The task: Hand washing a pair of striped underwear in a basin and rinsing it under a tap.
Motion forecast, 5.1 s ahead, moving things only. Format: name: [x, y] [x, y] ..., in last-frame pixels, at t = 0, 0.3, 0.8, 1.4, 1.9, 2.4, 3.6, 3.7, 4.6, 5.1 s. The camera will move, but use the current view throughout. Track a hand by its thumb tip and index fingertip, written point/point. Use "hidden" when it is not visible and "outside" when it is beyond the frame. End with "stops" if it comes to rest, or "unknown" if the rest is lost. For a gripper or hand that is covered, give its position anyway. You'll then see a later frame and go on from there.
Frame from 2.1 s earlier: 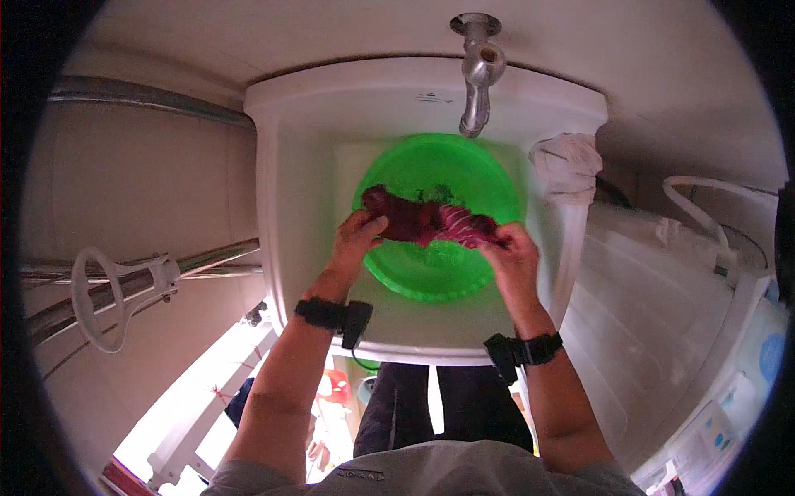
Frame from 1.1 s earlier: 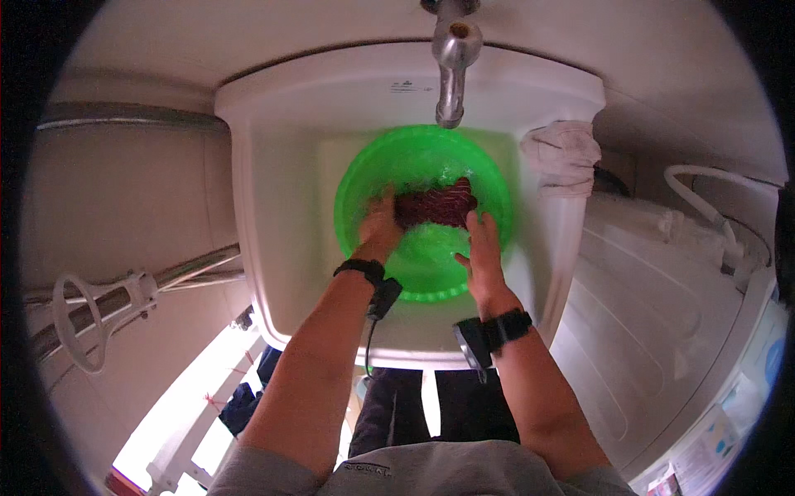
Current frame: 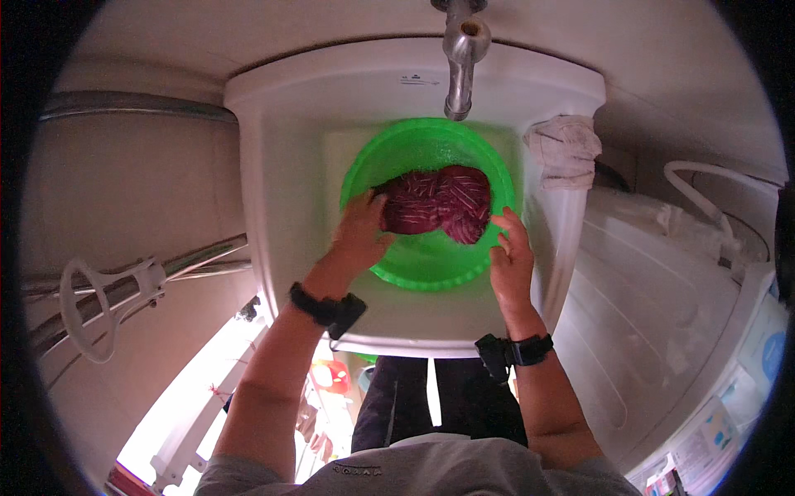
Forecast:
maroon striped underwear: [435, 202] [445, 205] [433, 194] [427, 202] [431, 209] [455, 232] [449, 215] [443, 218] [458, 212] [446, 220]
left hand: [394, 232]/[385, 192] [429, 230]/[429, 201] [418, 213]/[418, 195] [393, 198]/[400, 202] [423, 203]/[412, 186] [454, 213]/[443, 208] [408, 199]/[407, 197] [373, 193]/[379, 194] [465, 231]/[459, 220] [429, 190]/[419, 193]
right hand: [495, 245]/[496, 218] [477, 236]/[477, 220] [470, 203]/[470, 207] [474, 185]/[471, 181] [463, 210]/[456, 216] [462, 205]/[450, 203] [470, 227]/[472, 207] [497, 227]/[501, 209] [494, 203]/[473, 206] [475, 202]/[467, 193]

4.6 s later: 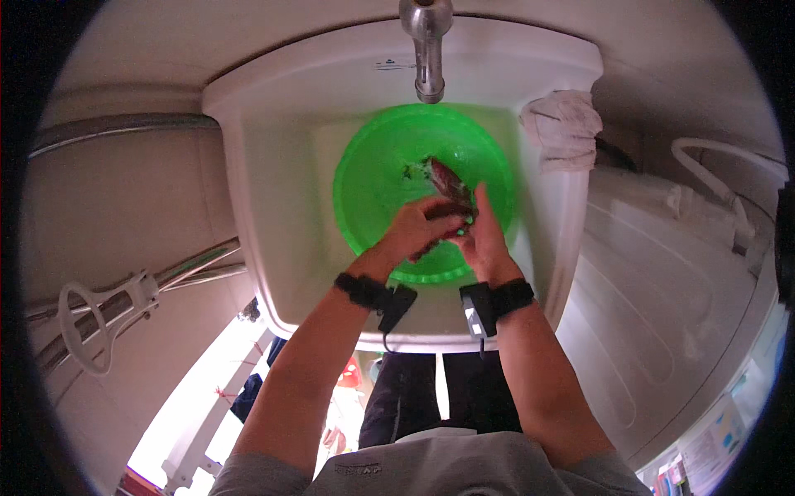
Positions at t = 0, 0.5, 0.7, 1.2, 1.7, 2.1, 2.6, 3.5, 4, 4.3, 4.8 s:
maroon striped underwear: [448, 198] [436, 208] [420, 173] [441, 190] [410, 203] [431, 185] [428, 194] [412, 208] [396, 279] [380, 262] [381, 269]
left hand: [456, 218]/[450, 207] [416, 178]/[406, 182] [410, 205]/[398, 191] [422, 231]/[425, 207] [363, 190]/[356, 179] [361, 207]/[359, 195] [295, 198]/[295, 190] [384, 232]/[393, 219] [386, 321]/[408, 281] [361, 220]/[382, 201] [315, 195]/[428, 184]
right hand: [486, 187]/[465, 191] [464, 187]/[455, 179] [484, 187]/[487, 177] [472, 218]/[472, 208] [500, 198]/[489, 196] [489, 210]/[501, 191] [531, 250]/[535, 225] [446, 245]/[438, 243] [412, 215]/[395, 227] [409, 236]/[372, 236] [417, 254]/[365, 259]

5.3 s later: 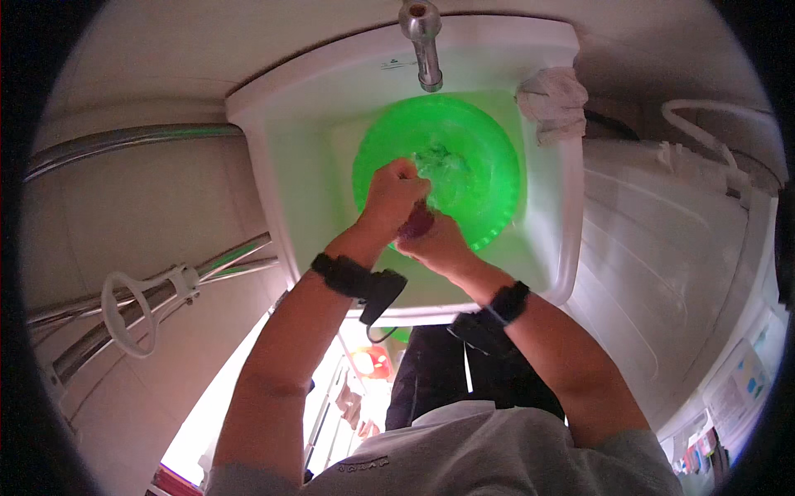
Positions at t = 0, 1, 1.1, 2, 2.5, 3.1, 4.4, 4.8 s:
maroon striped underwear: [416, 219] [394, 286] [397, 285] [380, 241] [329, 334] [319, 333] [444, 250] [523, 359]
green plastic basin: [437, 177] [437, 177] [437, 177] [437, 177] [425, 189] [425, 217] [617, 457] [525, 457]
left hand: [432, 185]/[417, 185] [354, 254]/[379, 222] [378, 234]/[382, 223] [375, 181]/[370, 195] [305, 278]/[302, 294] [293, 284]/[287, 295] [459, 263]/[456, 252] [500, 333]/[502, 325]
right hand: [391, 246]/[402, 239] [410, 305]/[360, 301] [410, 313]/[364, 305] [420, 230]/[446, 194] [462, 222]/[475, 228] [493, 301]/[495, 295] outside/[583, 487] [510, 474]/[508, 470]

